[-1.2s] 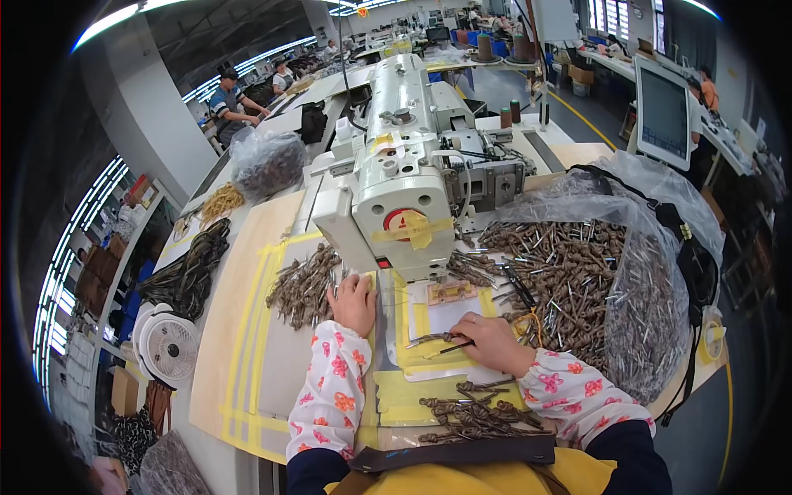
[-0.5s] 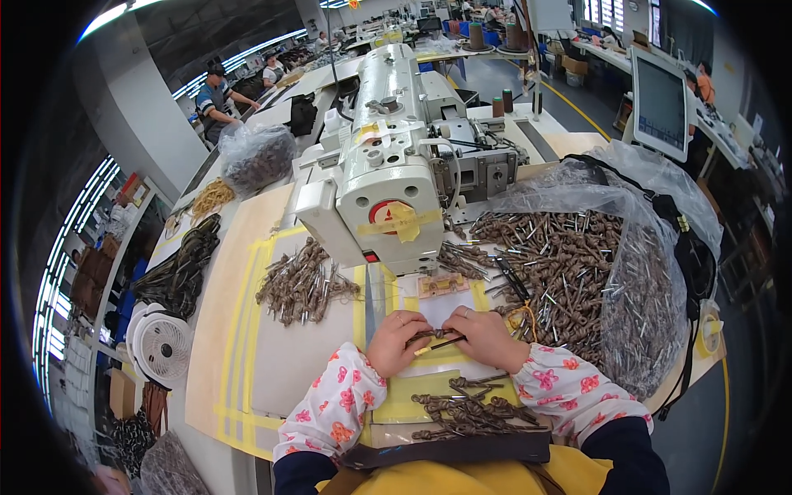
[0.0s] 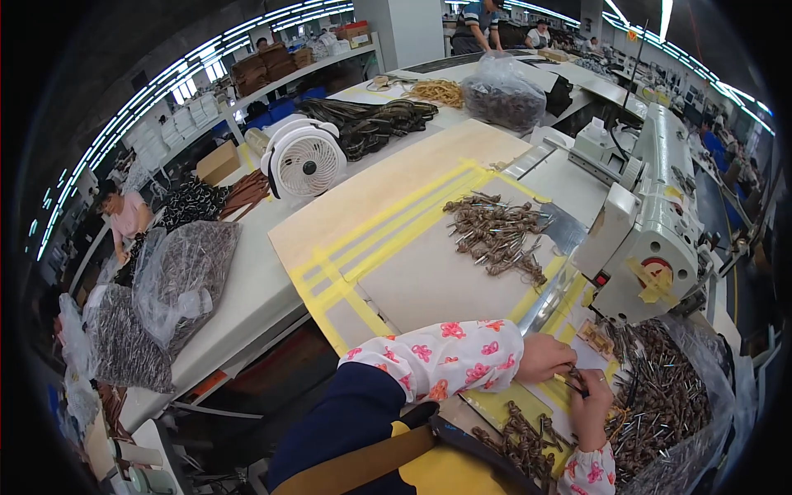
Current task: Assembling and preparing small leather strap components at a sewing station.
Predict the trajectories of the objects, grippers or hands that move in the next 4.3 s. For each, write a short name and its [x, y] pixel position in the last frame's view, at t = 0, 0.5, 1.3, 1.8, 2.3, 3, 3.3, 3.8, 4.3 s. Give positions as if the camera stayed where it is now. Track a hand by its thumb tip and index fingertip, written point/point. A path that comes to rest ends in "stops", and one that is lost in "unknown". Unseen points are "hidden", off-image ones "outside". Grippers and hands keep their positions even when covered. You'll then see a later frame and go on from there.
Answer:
knotted brown leather cord with metal tips: [573, 371] [567, 362] [570, 339] [567, 349] [570, 344] [575, 356] [576, 344] [585, 339] [587, 336]
thin black pick tool with yellow tip: [570, 384] [565, 382] [579, 381] hidden hidden [584, 350] [582, 350] [579, 367] [575, 358]
small bunch of brown knotted cords: [622, 337] [622, 337] [622, 337] [621, 335] [653, 328] stops
left hand: [565, 370]/[568, 362] [559, 362]/[565, 358] [562, 340]/[566, 335] [559, 349]/[562, 343] [561, 346]/[563, 340] [578, 353]/[582, 348] [579, 337]/[578, 332] [587, 332]/[590, 327] [572, 340]/[589, 333]
right hand: [578, 382]/[581, 373] [573, 381]/[579, 365] [577, 382]/[591, 366] [617, 328]/[625, 319] [640, 372]/[641, 364] [574, 362]/[566, 366] [580, 372]/[580, 364] [572, 382]/[576, 365] [568, 371]/[574, 357]

